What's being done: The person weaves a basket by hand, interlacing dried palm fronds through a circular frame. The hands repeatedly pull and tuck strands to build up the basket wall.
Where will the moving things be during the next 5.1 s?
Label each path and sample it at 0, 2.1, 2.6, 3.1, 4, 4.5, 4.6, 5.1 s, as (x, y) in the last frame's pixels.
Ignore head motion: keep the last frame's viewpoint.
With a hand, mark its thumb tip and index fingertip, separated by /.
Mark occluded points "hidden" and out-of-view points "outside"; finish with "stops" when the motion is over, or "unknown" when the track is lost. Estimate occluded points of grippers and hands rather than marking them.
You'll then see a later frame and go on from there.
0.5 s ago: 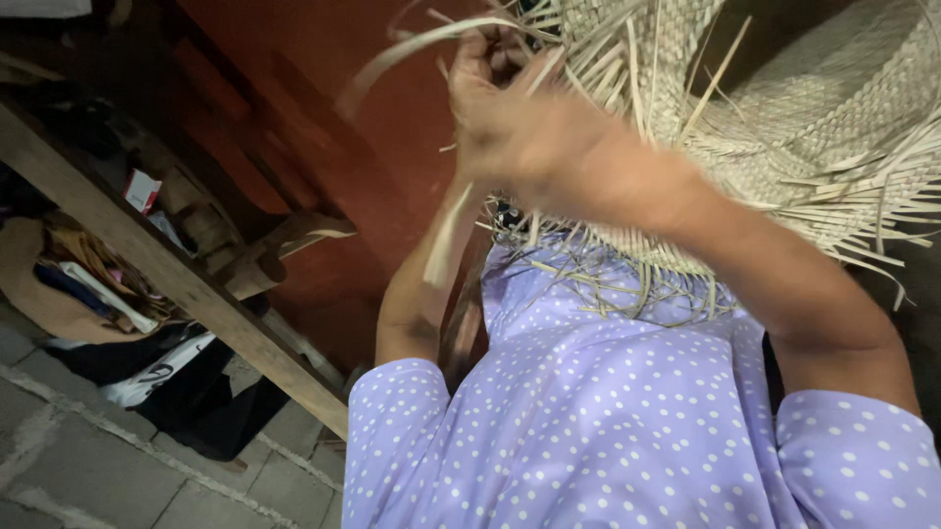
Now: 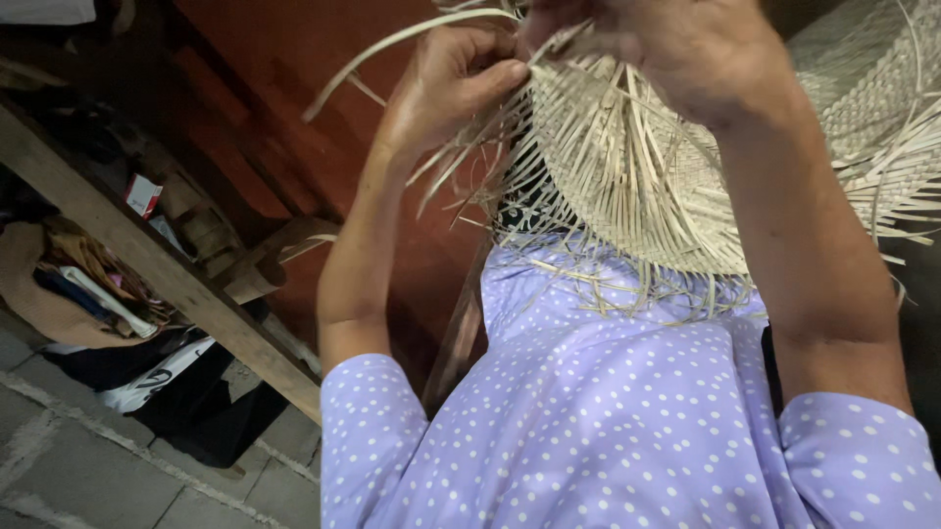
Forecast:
woven palm frond basket: (743, 118) (752, 126) (748, 122) (756, 118) (722, 109) (731, 119) (730, 120) (733, 109)
left hand: (524, 67)/(513, 87) (541, 67)/(540, 73) (538, 65)/(543, 54) (524, 64)/(521, 62) (536, 110)/(532, 103) (538, 108)/(516, 87) (545, 109)/(521, 81) (518, 108)/(519, 112)
right hand: (560, 55)/(537, 32) (560, 53)/(530, 38) (560, 54)/(556, 35) unknown

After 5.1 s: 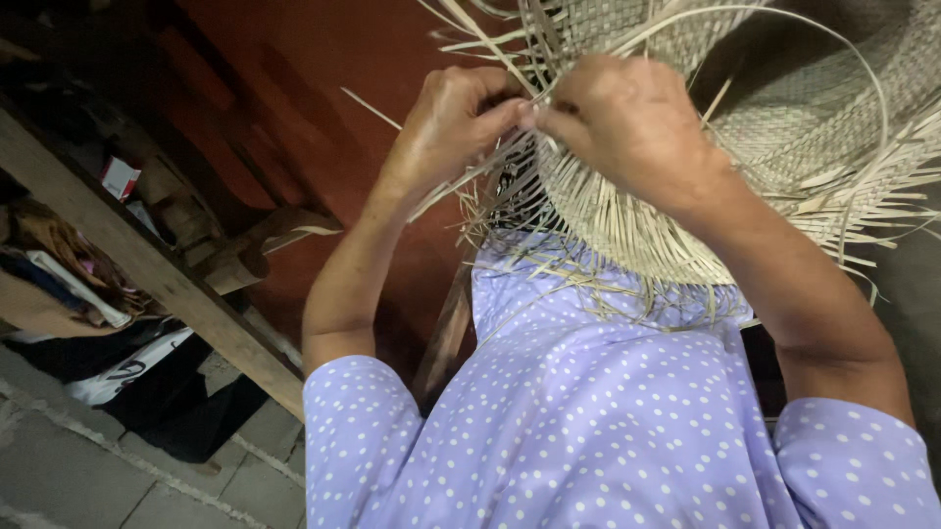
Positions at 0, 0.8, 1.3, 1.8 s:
left hand: (530, 106)/(530, 110) (542, 92)/(534, 114) (547, 95)/(549, 87) (546, 91)/(552, 76)
right hand: (524, 123)/(563, 119) (608, 113)/(571, 81) (572, 88)/(556, 74) (565, 80)/(557, 79)

